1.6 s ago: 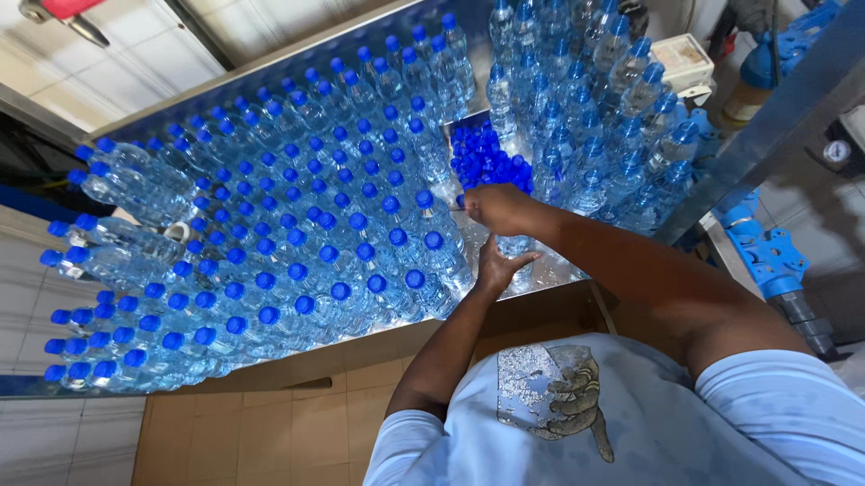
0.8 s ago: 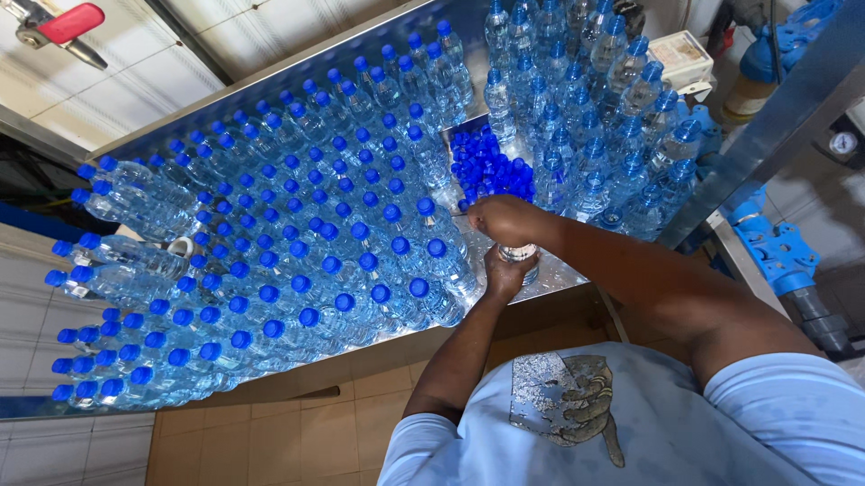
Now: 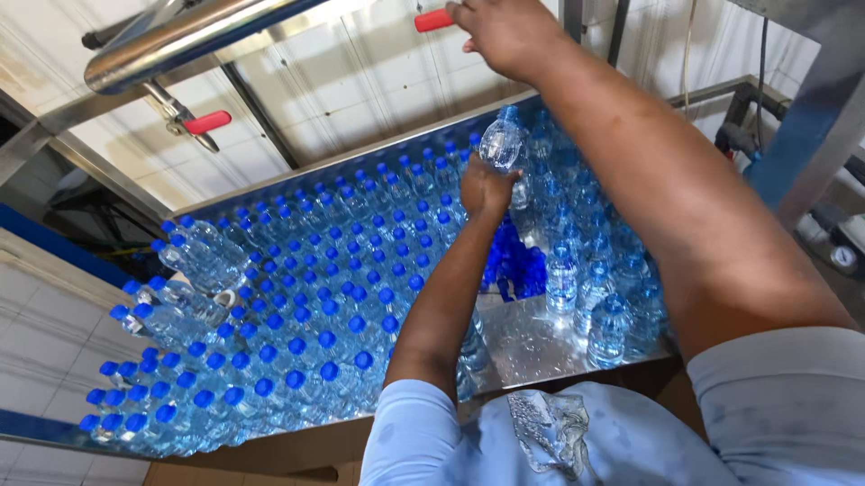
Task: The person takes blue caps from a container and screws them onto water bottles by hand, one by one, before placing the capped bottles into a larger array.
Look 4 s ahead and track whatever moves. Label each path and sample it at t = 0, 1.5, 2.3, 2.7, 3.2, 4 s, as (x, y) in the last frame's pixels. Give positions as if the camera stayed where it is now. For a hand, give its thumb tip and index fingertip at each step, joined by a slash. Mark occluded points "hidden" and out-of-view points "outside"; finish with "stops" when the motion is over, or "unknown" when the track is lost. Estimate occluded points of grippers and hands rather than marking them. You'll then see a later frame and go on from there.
clear water bottle with blue cap: (500, 146) (445, 152) (343, 239) (354, 275) (386, 267) (453, 249)
left hand: (521, 171)/(480, 161) (461, 179)/(444, 167) (286, 250)/(294, 243) (292, 267)/(322, 274) (338, 263)/(355, 265) (457, 314)/(445, 274)
right hand: (471, 39)/(454, 6) (434, 111)/(441, 119) (380, 192)/(373, 197) (382, 256)/(401, 240) (426, 260)/(431, 232) (440, 239)/(445, 222)

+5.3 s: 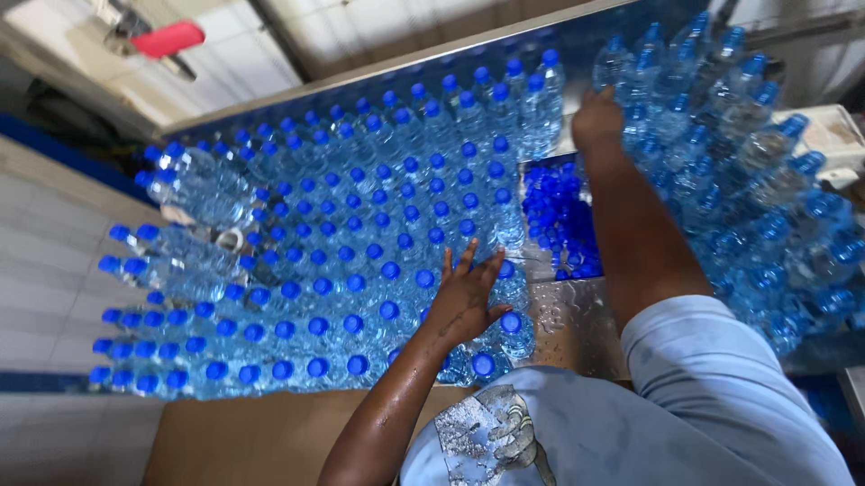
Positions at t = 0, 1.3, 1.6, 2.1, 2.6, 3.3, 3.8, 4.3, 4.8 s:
clear water bottle with blue cap: hidden (610, 354) (616, 344) (607, 343) (614, 342) (661, 342) (552, 309) (493, 318) (599, 243)
left hand: (512, 308)/(503, 251) (619, 382)/(570, 300) (634, 359)/(586, 293) (632, 350)/(604, 305) (631, 356)/(600, 307) (541, 282)/(557, 260) (434, 258)/(471, 259) (420, 255)/(446, 269) (524, 311)/(494, 229)
right hand: (587, 104)/(589, 99) (590, 323)/(595, 317) (565, 289)/(559, 290) (563, 297)/(550, 301) (574, 296)/(568, 296) (738, 292)/(744, 271) (649, 258)/(642, 230) (566, 309)/(603, 273) (691, 144)/(696, 164)

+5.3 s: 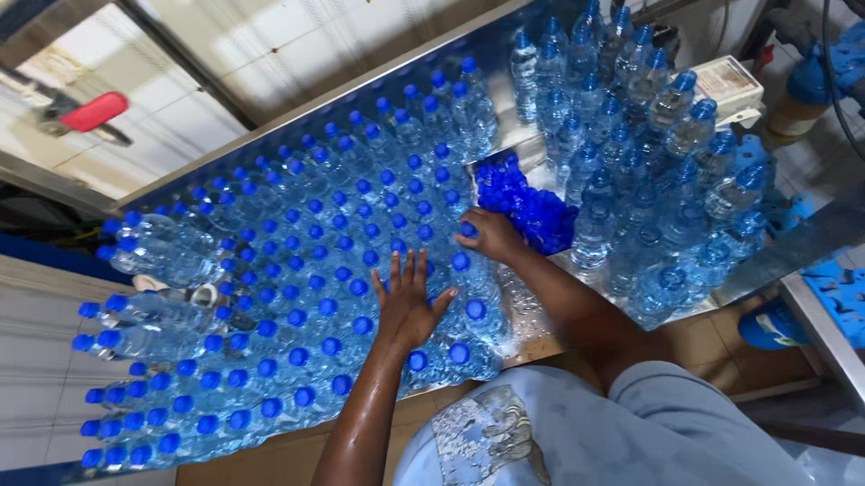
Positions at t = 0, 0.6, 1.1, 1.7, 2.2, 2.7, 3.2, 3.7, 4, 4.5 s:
clear water bottle with blue cap: (477, 257) (465, 236) stops
clear water bottle with blue cap: hidden hidden hidden hidden hidden hidden (621, 318) (517, 321) (457, 292) (440, 251)
pile of blue bottle caps: (527, 205) (527, 205) (540, 201) (550, 193) (550, 190) (528, 214) (540, 199) stops
left hand: (456, 290)/(424, 253) (455, 288)/(427, 249) (449, 288)/(422, 246) (450, 286)/(422, 245) (448, 288)/(420, 246) (452, 281)/(421, 244) (461, 300)/(431, 242) (422, 246)/(436, 227) (405, 231)/(422, 217) (383, 221)/(401, 238)
right hand: (456, 236)/(459, 221) (481, 212)/(476, 206) (482, 202)/(478, 184) (502, 213)/(506, 200) (496, 186)/(497, 186) (510, 151)/(513, 148) (641, 253)/(647, 242) (600, 272)/(616, 259) (576, 200)/(547, 192) (532, 162)/(521, 161)

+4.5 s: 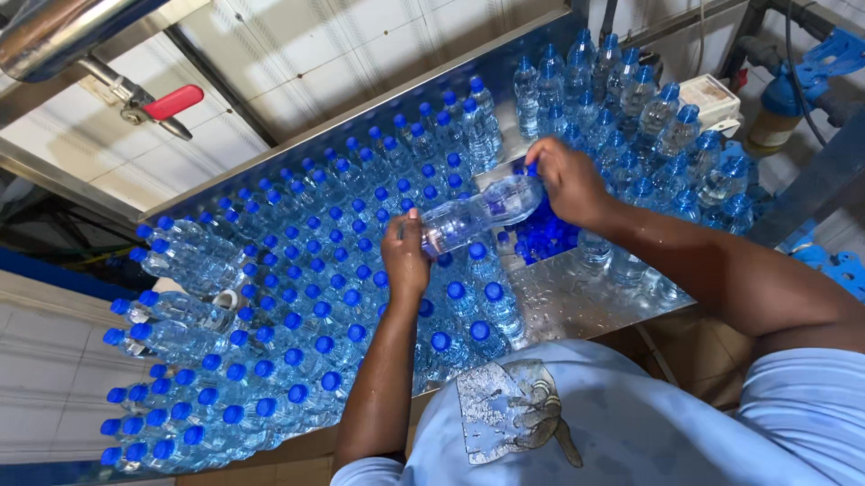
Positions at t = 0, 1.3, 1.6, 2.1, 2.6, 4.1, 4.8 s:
clear water bottle with blue cap: (476, 215) (492, 170) stops
clear water bottle with blue cap: hidden hidden hidden hidden (633, 262) (471, 227) (502, 210)
left hand: (414, 208)/(428, 226) (507, 301)/(487, 255) (507, 297)/(489, 259) (503, 304)/(487, 271) (502, 307)/(486, 275) (404, 231)/(411, 234) (445, 224)/(421, 216)
right hand: (545, 157)/(534, 157) (484, 191)/(506, 169) (491, 201)/(506, 173) (514, 244)/(513, 244) (629, 225)/(640, 218) (534, 186)/(536, 188) (582, 178)/(515, 164)

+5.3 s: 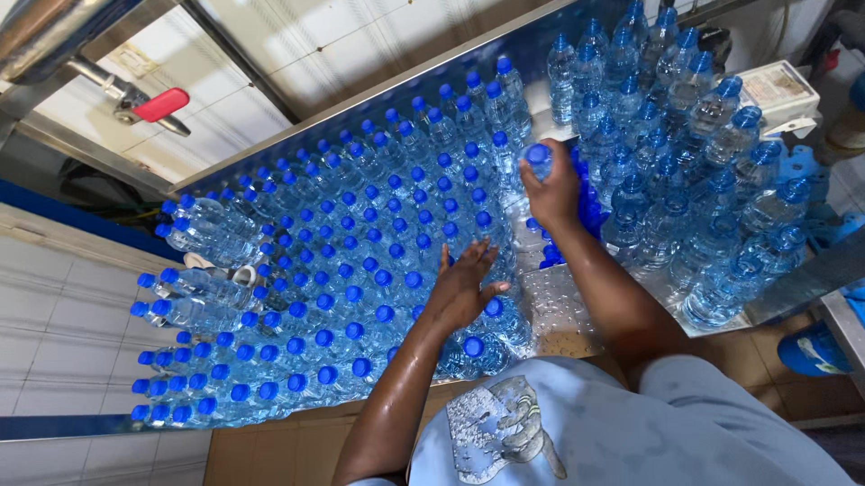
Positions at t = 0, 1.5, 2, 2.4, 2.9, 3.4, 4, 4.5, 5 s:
clear water bottle with blue cap: (541, 175) (502, 184) stops
clear water bottle with blue cap: hidden hidden hidden (604, 257) (610, 259) (525, 217) (492, 247) (481, 243) (534, 212)
left hand: (509, 285)/(499, 248) (487, 305)/(486, 260) (455, 316)/(451, 272) (463, 301)/(463, 256) (467, 305)/(472, 261) (410, 214)/(439, 202) (420, 225)/(445, 230) (403, 225)/(423, 230) (501, 277)/(466, 233)
right hand: (521, 164)/(539, 142) (529, 265)/(526, 259) (530, 262)/(530, 257) (594, 199)/(592, 196) (613, 216)/(610, 208) (600, 174)/(604, 151) (579, 213)/(556, 192) (565, 216)/(550, 200) (598, 144)/(583, 156)

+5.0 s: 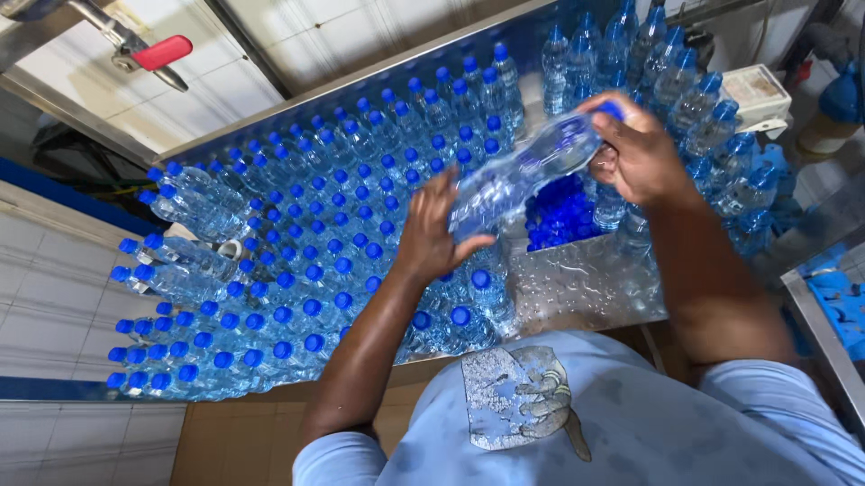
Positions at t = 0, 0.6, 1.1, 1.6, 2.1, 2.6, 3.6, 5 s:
clear water bottle with blue cap: (530, 169) (510, 197) stops
clear water bottle with blue cap: hidden hidden hidden hidden (673, 270) (594, 275) (604, 232) (536, 222)
left hand: (494, 238)/(462, 194) (487, 265)/(460, 220) (476, 272)/(452, 223) (480, 295)/(473, 241) (557, 299)/(566, 278) (622, 291)/(595, 257) (513, 234)/(528, 232) (517, 257)/(501, 211)
right hand: (593, 107)/(577, 121) (495, 176)/(498, 162) (523, 229)/(526, 223) (565, 210)/(589, 208) (675, 260)/(671, 249) (558, 258)/(554, 251) (671, 211)/(658, 197) (593, 166)/(576, 183)

